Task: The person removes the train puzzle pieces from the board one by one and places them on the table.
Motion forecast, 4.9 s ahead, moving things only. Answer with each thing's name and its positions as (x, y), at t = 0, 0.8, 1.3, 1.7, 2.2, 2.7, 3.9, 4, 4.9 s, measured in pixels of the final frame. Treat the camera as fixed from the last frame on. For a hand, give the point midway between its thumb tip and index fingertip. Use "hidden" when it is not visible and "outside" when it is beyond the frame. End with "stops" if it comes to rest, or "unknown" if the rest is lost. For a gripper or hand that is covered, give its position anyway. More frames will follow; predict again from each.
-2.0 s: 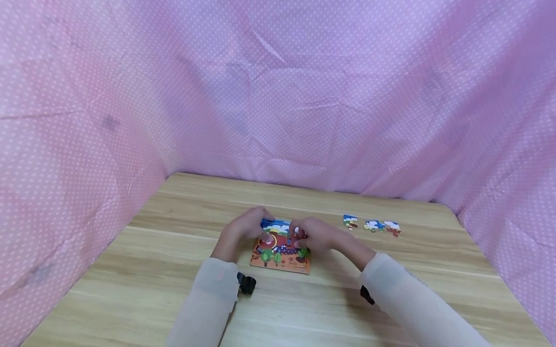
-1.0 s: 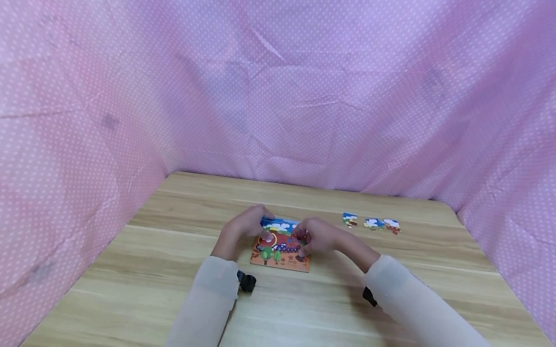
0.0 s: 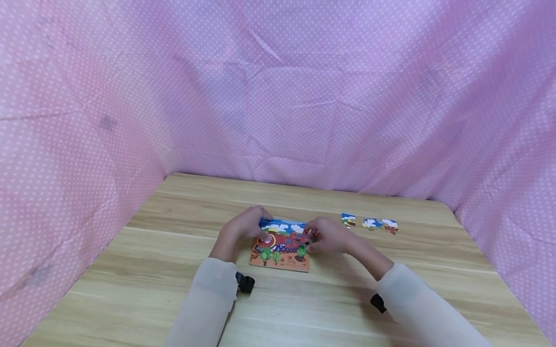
red puzzle piece with green treetop: (310, 236) (347, 234) (386, 237) (399, 238) (399, 238) (397, 243) stops
right hand: (303, 243) (343, 239) (380, 243) (394, 245) (393, 243) (361, 231) (282, 239) stops

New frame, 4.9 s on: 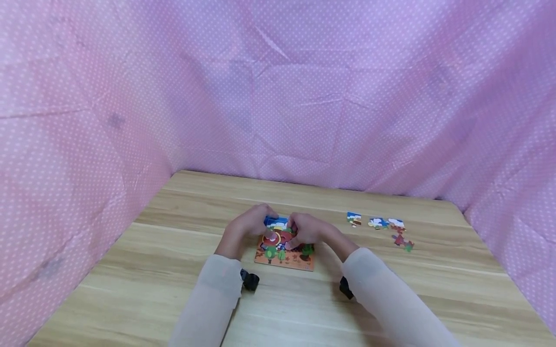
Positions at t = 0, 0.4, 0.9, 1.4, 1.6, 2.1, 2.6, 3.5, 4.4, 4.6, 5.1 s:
red and purple center puzzle piece: (287, 238) (286, 234) (292, 229) (312, 221) (326, 220) (357, 221) (383, 221) (385, 239) stops
right hand: (285, 239) (283, 239) (289, 224) (318, 214) (332, 212) (363, 212) (389, 212) (393, 232) (387, 227) (379, 221) (343, 220)

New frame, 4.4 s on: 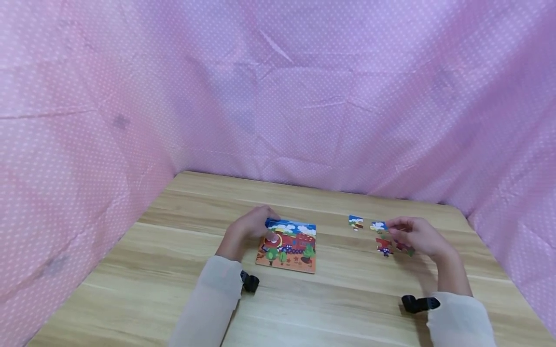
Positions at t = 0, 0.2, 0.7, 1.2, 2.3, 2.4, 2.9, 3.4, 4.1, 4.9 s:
train face puzzle piece: (273, 240) (273, 240) (273, 240) (273, 240) (273, 240) (273, 240) (276, 236) (290, 234) (314, 230) (345, 234)
right hand: (389, 231) (380, 225) (345, 223) (304, 233) (274, 245) (275, 245) (281, 237) (294, 231) (320, 229) (349, 233)

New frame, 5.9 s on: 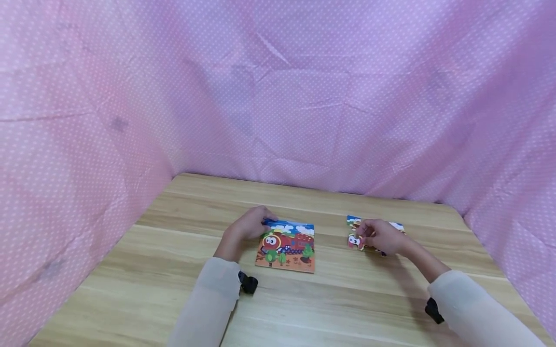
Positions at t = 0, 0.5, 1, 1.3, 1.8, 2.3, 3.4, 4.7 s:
right hand: (360, 241) (359, 243) (340, 238) (316, 243) (298, 254) stops

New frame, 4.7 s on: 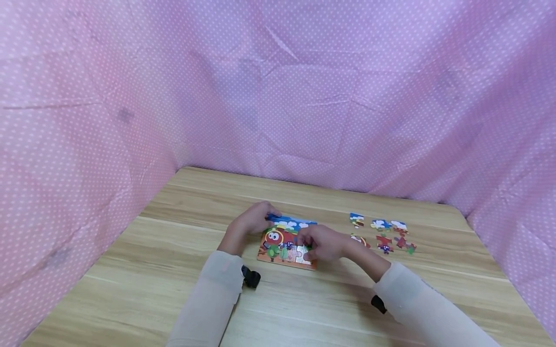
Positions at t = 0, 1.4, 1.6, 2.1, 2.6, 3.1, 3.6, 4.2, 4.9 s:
orange corner puzzle piece with wheels and bush: (300, 254) (344, 243) (352, 243) (355, 245) stops
right hand: (299, 254) (344, 239) (353, 239) (359, 241) (358, 244) (346, 236) (316, 238) (288, 258) (288, 261)

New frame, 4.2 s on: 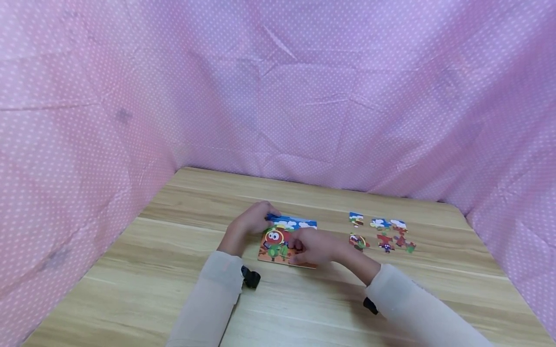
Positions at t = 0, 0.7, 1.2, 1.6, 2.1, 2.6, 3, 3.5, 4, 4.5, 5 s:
orange edge puzzle piece with small green tree: (288, 254) (287, 253) (290, 254) (291, 255) (305, 240) (325, 229) (333, 224) stops
right hand: (287, 258) (288, 261) (286, 260) (286, 261) (298, 243) (321, 232) (330, 228) (331, 226) (331, 226) (324, 223) (300, 227)

